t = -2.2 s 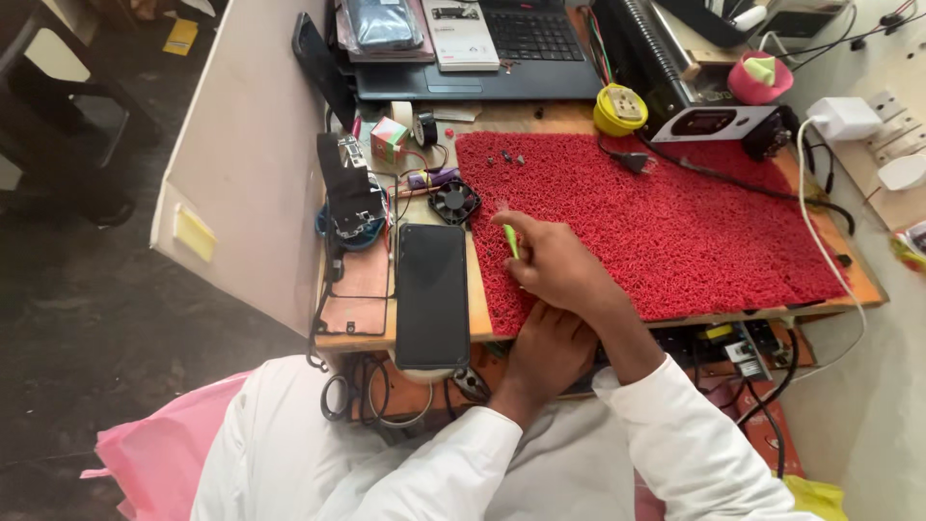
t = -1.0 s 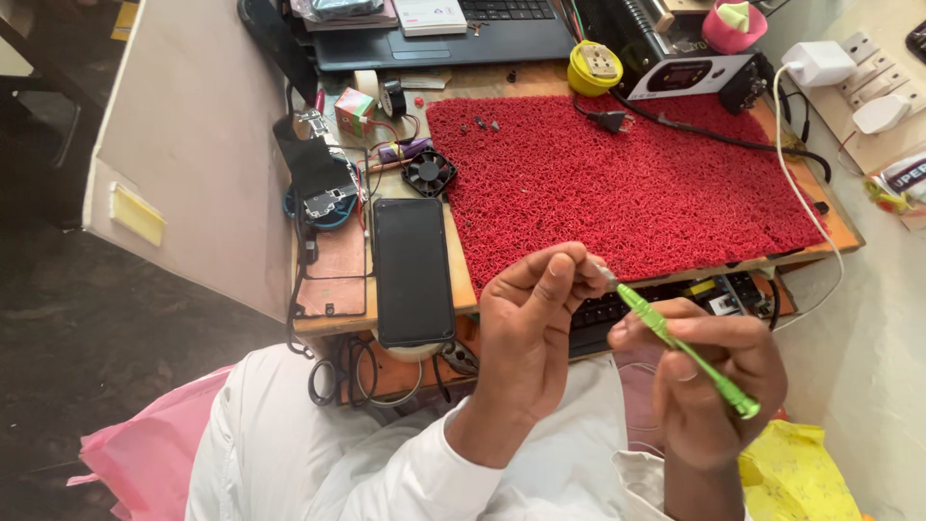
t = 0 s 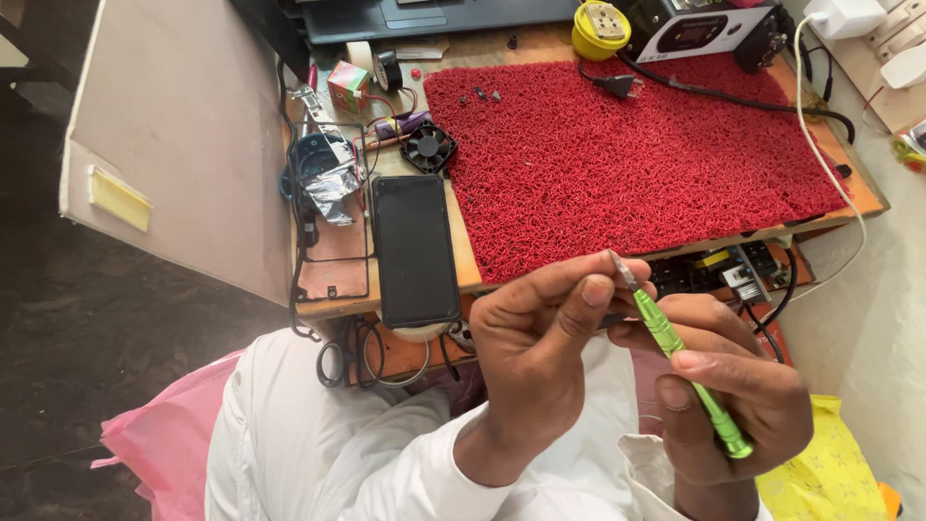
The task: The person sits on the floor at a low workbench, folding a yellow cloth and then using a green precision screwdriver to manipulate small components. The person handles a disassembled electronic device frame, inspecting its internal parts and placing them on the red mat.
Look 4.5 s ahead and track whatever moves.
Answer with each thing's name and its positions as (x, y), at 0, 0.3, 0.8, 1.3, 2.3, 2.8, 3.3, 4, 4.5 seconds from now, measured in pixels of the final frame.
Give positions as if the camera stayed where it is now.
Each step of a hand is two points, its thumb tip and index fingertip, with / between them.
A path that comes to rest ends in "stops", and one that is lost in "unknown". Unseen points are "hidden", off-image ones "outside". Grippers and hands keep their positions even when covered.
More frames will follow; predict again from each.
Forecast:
green precision screwdriver: (680, 355) (748, 300) (761, 308) (769, 298) (742, 304) (764, 308) (777, 298) (748, 297) (693, 275)
left hand: (590, 291)/(608, 258) (626, 324)/(636, 293) (683, 364)/(679, 331) (702, 396)/(710, 334) (674, 365)/(702, 359) (697, 363)/(718, 327) (706, 374)/(734, 335) (680, 352)/(702, 316) (672, 338)/(679, 307)
right hand: (672, 384)/(701, 355) (685, 343)/(719, 325) (672, 341)/(726, 306) (688, 323)/(737, 315) (736, 363)/(734, 340) (724, 332)/(741, 302) (747, 326)/(762, 298) (727, 317)/(736, 297) (673, 299)/(682, 289)

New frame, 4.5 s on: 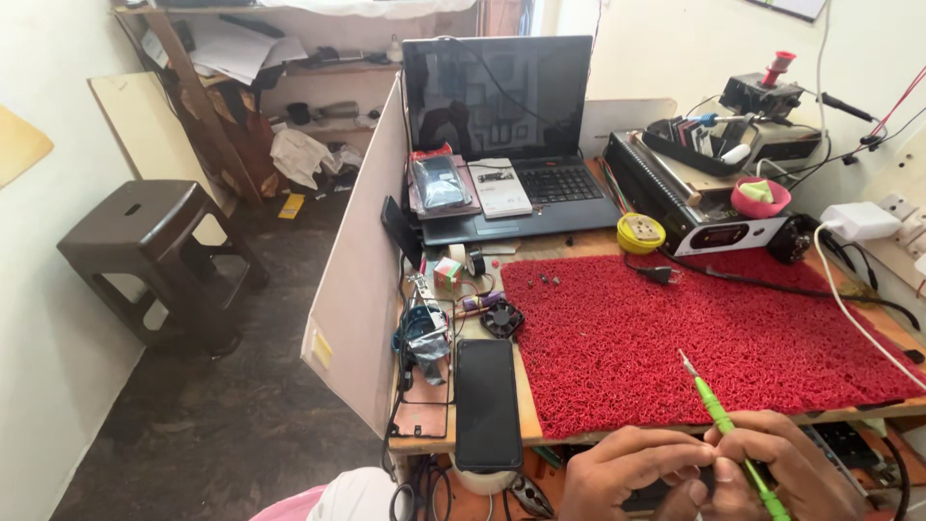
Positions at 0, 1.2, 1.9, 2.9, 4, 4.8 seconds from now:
green precision screwdriver: (731, 434) (712, 437) (694, 432) (652, 334) (649, 342) (643, 352)
left hand: (703, 482)/(705, 454) (688, 463)/(671, 450) (652, 461)/(653, 451) (639, 412)/(629, 411) (624, 406)/(616, 404) (617, 419)/(613, 412)
right hand: (716, 456)/(723, 446) (701, 449)/(702, 443) (688, 441)/(680, 435) (637, 336)/(637, 336) (631, 348)/(633, 338) (622, 354)/(623, 348)

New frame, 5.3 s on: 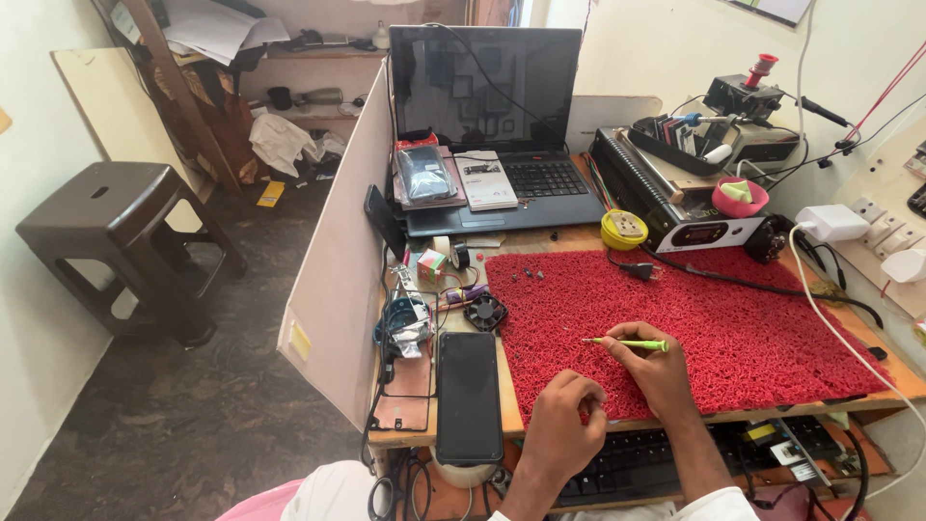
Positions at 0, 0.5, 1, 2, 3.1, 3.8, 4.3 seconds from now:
green precision screwdriver: (627, 343) (631, 330) (634, 344) (624, 349) (623, 327) (595, 346) (568, 332)
black smartphone with orange back: (469, 397) (469, 397) (469, 397) (469, 397) (469, 397) (464, 369) (449, 359)
left hand: (598, 406)/(601, 399) (597, 396)/(601, 390) (587, 379)/(574, 351) (587, 382)/(586, 359) (596, 389)/(587, 368) (491, 408)/(472, 369) (456, 386)/(437, 354)
right hand: (606, 344)/(606, 338) (634, 326)/(625, 324) (645, 341)/(636, 336) (626, 347)/(623, 343) (624, 333)/(620, 324) (587, 352)/(588, 340) (485, 331)/(490, 296)

